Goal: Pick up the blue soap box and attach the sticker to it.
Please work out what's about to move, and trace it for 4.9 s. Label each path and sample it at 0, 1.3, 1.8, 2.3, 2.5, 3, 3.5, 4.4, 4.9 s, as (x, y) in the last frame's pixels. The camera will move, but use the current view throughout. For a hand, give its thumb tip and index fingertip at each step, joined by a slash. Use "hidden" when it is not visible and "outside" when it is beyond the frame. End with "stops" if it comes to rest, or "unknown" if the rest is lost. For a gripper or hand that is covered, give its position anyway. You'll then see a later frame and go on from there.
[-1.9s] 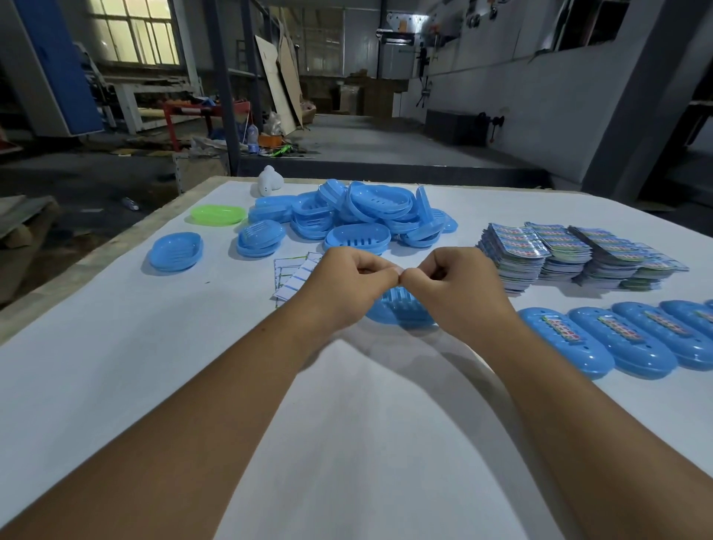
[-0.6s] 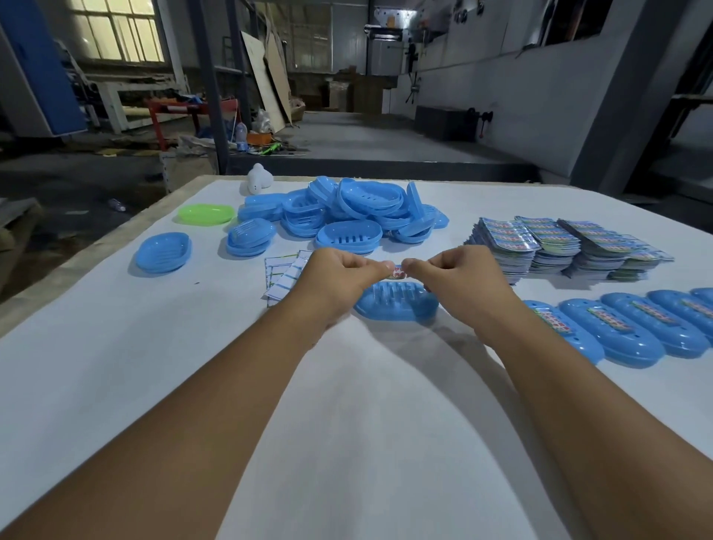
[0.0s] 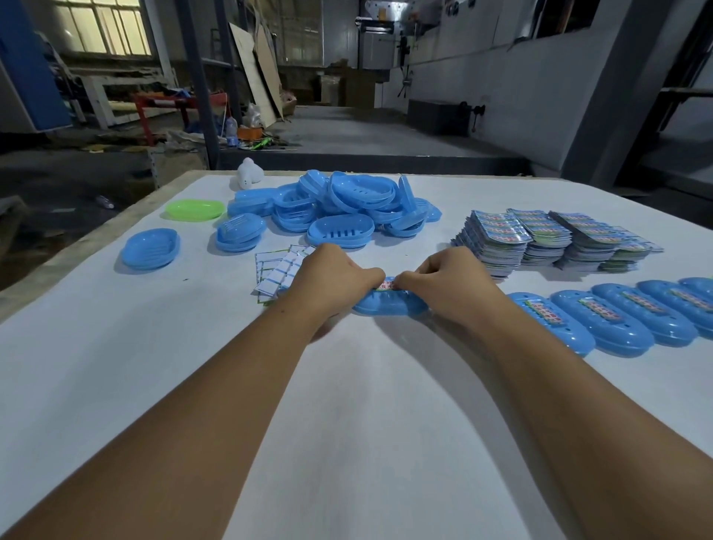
blue soap box: (390, 299) (464, 323) (546, 321) stops
blue soap box: (150, 248) (150, 248) (150, 248) (150, 248) (150, 248) (165, 237) (324, 238) (363, 300) (363, 302)
nearly empty sticker sheet: hidden hidden hidden (282, 281) (282, 281) (282, 281) (282, 281) (308, 271) (334, 234)
small colorful sticker: (388, 284) hidden hidden (546, 309) stops
small colorful sticker: hidden hidden hidden hidden (285, 294) (285, 294) (285, 294) (316, 276) (334, 265)
left hand: (373, 276)/(354, 288) (346, 256)/(330, 259) (347, 259)/(333, 262) (289, 241)/(279, 252) (204, 230)/(186, 222) (163, 257)/(151, 244) (286, 230)/(300, 230) (313, 277)/(286, 262) (326, 244)/(323, 235)
right hand: (395, 279)/(414, 293) (422, 306)/(442, 298) (497, 301)/(473, 283) (390, 290)/(387, 282) (396, 287)/(390, 279) (391, 287)/(386, 280) (373, 280)/(380, 224) (371, 310)/(382, 277) (377, 271)/(386, 261)

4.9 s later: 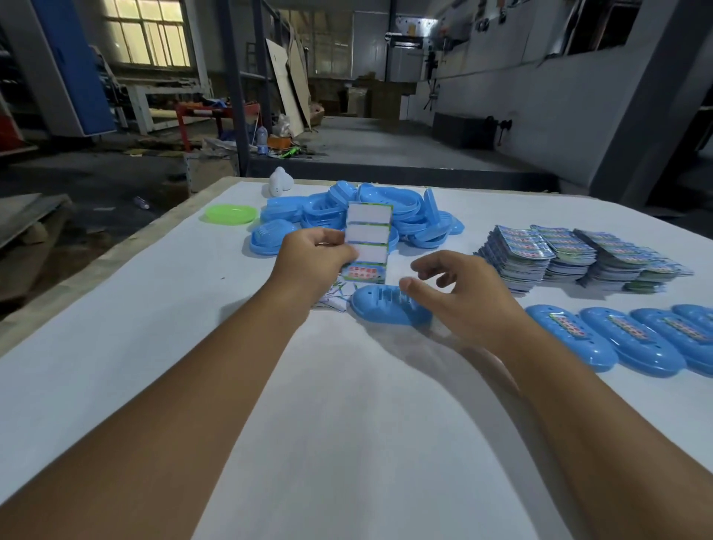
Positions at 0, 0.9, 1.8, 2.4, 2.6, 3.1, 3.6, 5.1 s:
nearly empty sticker sheet: (367, 243) (404, 243) (397, 252) (362, 247) (340, 268) (307, 275) stops
small colorful sticker: (363, 272) (404, 274) (398, 280) (415, 276) (410, 274) (411, 271) (412, 263) (396, 291)
left hand: (355, 252)/(353, 243) (384, 270)/(382, 251) (394, 276)/(391, 256) (334, 259)/(338, 247) (317, 273)/(312, 260) (414, 269)/(409, 283) (408, 267)/(416, 272) (387, 284)/(368, 293)
right hand: (403, 279)/(411, 270) (414, 266)/(414, 285) (394, 277)/(400, 292) (423, 270)/(420, 287) (421, 268)/(420, 280) (418, 270)/(426, 284) (406, 266)/(403, 274) (398, 290)/(416, 303)

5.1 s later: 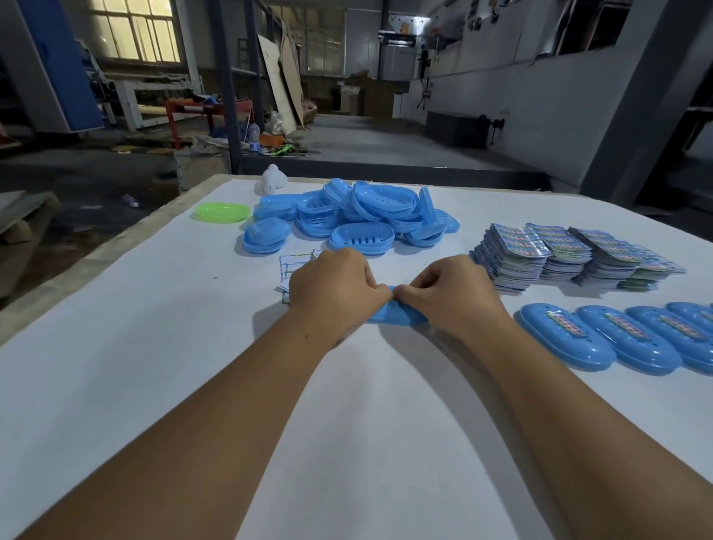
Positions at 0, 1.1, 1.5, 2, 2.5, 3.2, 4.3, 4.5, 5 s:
blue soap box: (396, 310) (509, 333) (538, 333) (548, 330) (562, 325) stops
blue soap box: (265, 232) (265, 232) (265, 232) (265, 232) (265, 232) (269, 226) (406, 256) (406, 272) (396, 307)
small colorful sticker: (393, 291) hidden hidden hidden (564, 321) stops
left hand: (385, 283)/(365, 293) (357, 255)/(347, 266) (357, 256)/(347, 268) (326, 252)/(320, 260) (278, 247)/(263, 224) (279, 232)/(252, 219) (361, 247)/(396, 242) (380, 265)/(392, 254) (391, 326)/(393, 284)
right hand: (395, 289)/(413, 302) (462, 324)/(509, 320) (497, 318)/(512, 285) (465, 306)/(449, 283) (413, 298)/(407, 285) (406, 304)/(400, 291) (426, 238)/(410, 251) (401, 269)/(406, 264) (402, 301)/(407, 279)

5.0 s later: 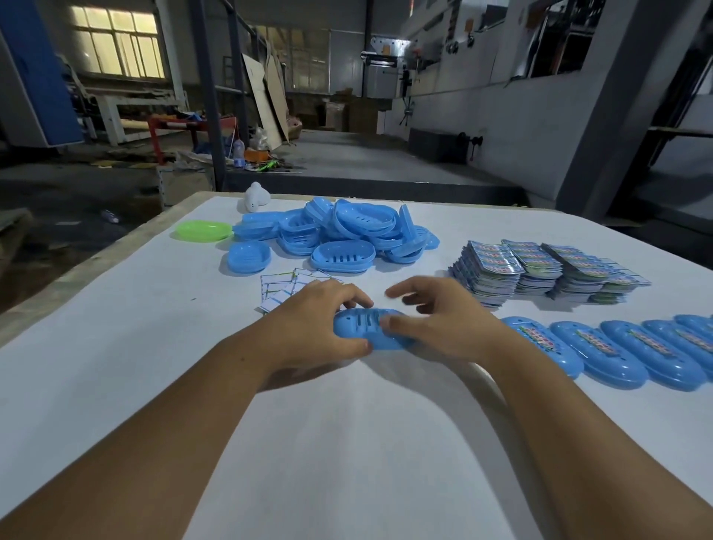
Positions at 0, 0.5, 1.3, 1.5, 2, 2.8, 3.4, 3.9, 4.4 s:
colorful sticker sheet: (495, 257) (493, 253) (362, 275) (350, 265) (378, 303) (378, 310) (322, 317) (257, 325) (257, 325)
small colorful sticker: hidden hidden hidden (340, 245) (377, 270) (382, 277) (390, 285) (379, 289) (381, 288)
small colorful sticker: hidden hidden hidden (350, 262) (378, 289) (377, 297) (329, 301) (301, 309) (272, 317)
left hand: (371, 345)/(373, 303) (379, 330)/(370, 303) (353, 251)/(358, 286) (347, 265)/(349, 279) (353, 268)/(354, 291) (352, 275)/(354, 288) (307, 265)/(294, 282) (325, 278)/(316, 286) (379, 280)/(381, 300)
right hand: (382, 320)/(387, 298) (503, 269)/(491, 275) (370, 284)/(372, 281) (337, 312)/(349, 300) (395, 268)/(412, 270) (389, 276)/(390, 303) (409, 285)/(424, 307) (398, 286)/(404, 305) (390, 283)/(399, 304)

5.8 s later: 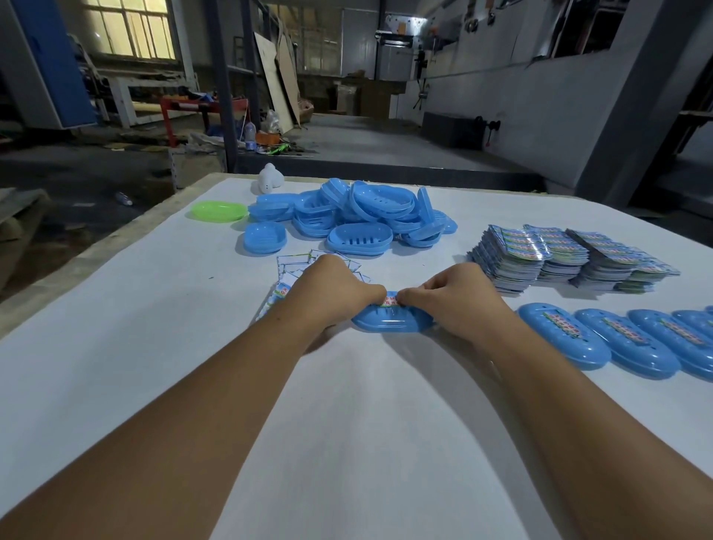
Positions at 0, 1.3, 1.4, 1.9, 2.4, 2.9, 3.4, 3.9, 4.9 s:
blue soap box: (392, 314) (550, 348) (562, 335) stops
blue soap box: (264, 237) (264, 237) (264, 237) (264, 237) (260, 223) (384, 265) (386, 298) (388, 308) (390, 309)
colorful sticker sheet: (274, 298) (274, 298) (274, 298) (274, 298) (274, 298) (274, 298) (274, 298) (293, 313) (395, 271)
small colorful sticker: (389, 299) hidden hidden (560, 326) stops
small colorful sticker: (291, 296) (291, 296) (291, 296) (291, 296) (291, 296) hidden hidden hidden (394, 259)
left hand: (379, 294)/(350, 297) (358, 261)/(337, 281) (358, 261)/(336, 282) (272, 246)/(269, 229) (273, 225)/(264, 225) (344, 236)/(351, 268) (325, 243)/(310, 261) (312, 295)/(285, 265) (370, 252)/(374, 273)
right hand: (399, 294)/(420, 313) (508, 320)/(507, 302) (508, 318)/(502, 301) (414, 307)/(391, 298) (404, 297)/(396, 291) (389, 300)/(400, 238) (387, 316)/(394, 270) (387, 328)/(396, 286) (410, 259)/(412, 253)

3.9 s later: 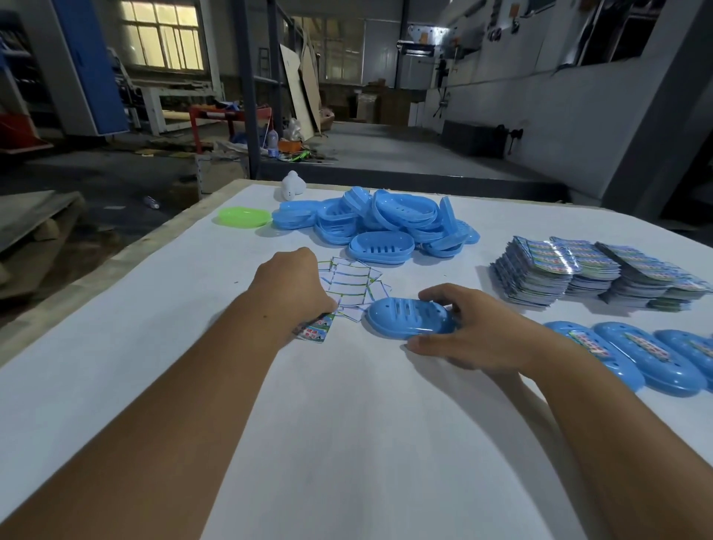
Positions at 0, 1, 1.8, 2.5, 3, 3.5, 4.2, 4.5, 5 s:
colorful sticker sheet: (317, 322) (422, 283) (431, 300) (404, 290) (366, 299) (304, 292) stops
small colorful sticker: hidden (416, 270) (420, 283) (426, 278) (446, 277) (434, 285) (419, 277) (420, 271) (427, 272)
left hand: (332, 303)/(307, 272) (392, 262)/(396, 283) (409, 281)/(416, 293) (383, 269)/(376, 286) (342, 273)/(328, 275) (343, 270)/(331, 276) (418, 275)/(419, 288) (417, 269)/(416, 290) (429, 269)/(421, 285)
right hand: (407, 339)/(417, 296) (433, 270)/(435, 264) (420, 274)/(417, 289) (444, 276)/(456, 304) (462, 271)/(477, 303) (448, 280)/(457, 300) (424, 275)/(434, 296) (418, 276)/(418, 283) (439, 271)/(443, 293)

